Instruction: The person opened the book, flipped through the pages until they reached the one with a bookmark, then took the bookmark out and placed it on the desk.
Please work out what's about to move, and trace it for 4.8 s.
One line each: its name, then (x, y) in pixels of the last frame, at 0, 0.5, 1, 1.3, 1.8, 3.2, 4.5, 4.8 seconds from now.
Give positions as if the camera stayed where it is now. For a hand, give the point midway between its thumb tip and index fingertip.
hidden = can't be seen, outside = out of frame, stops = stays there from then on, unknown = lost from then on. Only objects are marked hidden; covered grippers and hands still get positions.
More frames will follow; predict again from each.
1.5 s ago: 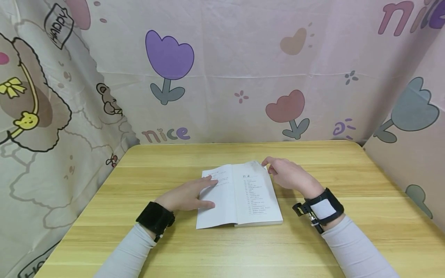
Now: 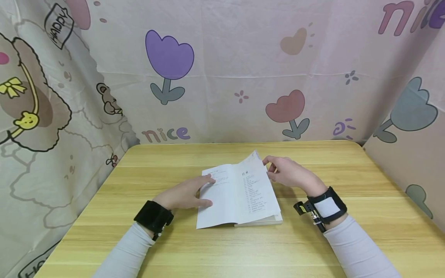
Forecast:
right hand: (262, 172) (257, 176) (249, 181) (244, 185) (238, 190) (227, 205) (224, 211) (224, 212)

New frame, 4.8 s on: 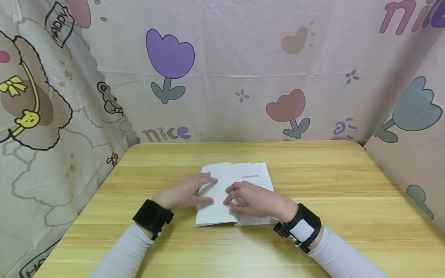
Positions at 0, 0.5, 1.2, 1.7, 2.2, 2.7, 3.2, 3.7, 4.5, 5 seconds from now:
right hand: (224, 211) (223, 211) (229, 201) (253, 187) (266, 192) (267, 193) (266, 189) (266, 187) (267, 186) (262, 183)

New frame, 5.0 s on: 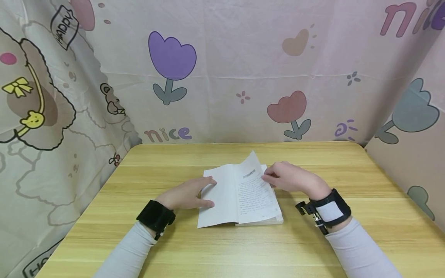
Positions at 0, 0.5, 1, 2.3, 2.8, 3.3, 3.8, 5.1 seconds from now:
left hand: (210, 196) (208, 195) (206, 194) (203, 190) (199, 185) (195, 175) (197, 171) unknown
right hand: (263, 184) (246, 178) (238, 188) (229, 203) (228, 206) (226, 209) (226, 210) (224, 212)

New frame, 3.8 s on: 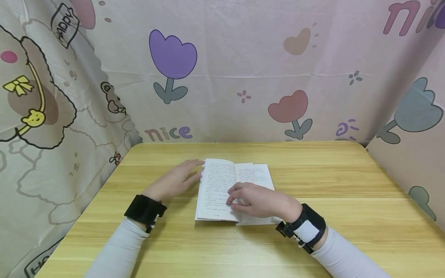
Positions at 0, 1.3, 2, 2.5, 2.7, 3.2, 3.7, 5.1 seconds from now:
right hand: (227, 210) (225, 212) (226, 211) (234, 198) (240, 194) (254, 187) (266, 190) (263, 189)

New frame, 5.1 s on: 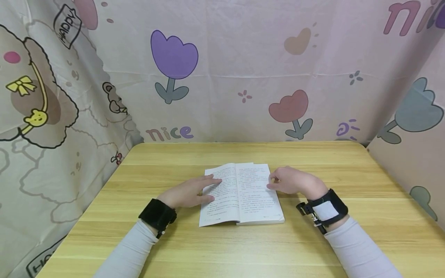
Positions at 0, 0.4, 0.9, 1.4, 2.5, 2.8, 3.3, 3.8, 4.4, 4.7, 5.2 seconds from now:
right hand: (264, 188) (252, 199) (254, 206) (260, 174) (256, 163) (261, 159) (261, 174) (253, 175) (241, 185) (238, 188) (235, 192)

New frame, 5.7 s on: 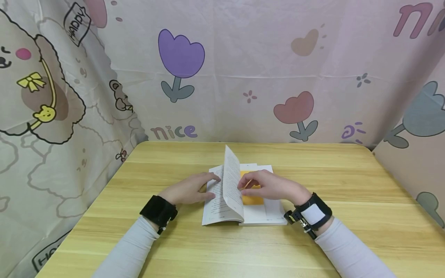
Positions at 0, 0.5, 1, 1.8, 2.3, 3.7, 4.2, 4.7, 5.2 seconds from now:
left hand: (213, 190) (211, 187) (206, 181) (202, 175) (203, 175) (219, 192) stops
right hand: (237, 195) (234, 198) (233, 200) (229, 202) (228, 203) (228, 205) (239, 190) (258, 187) (255, 189)

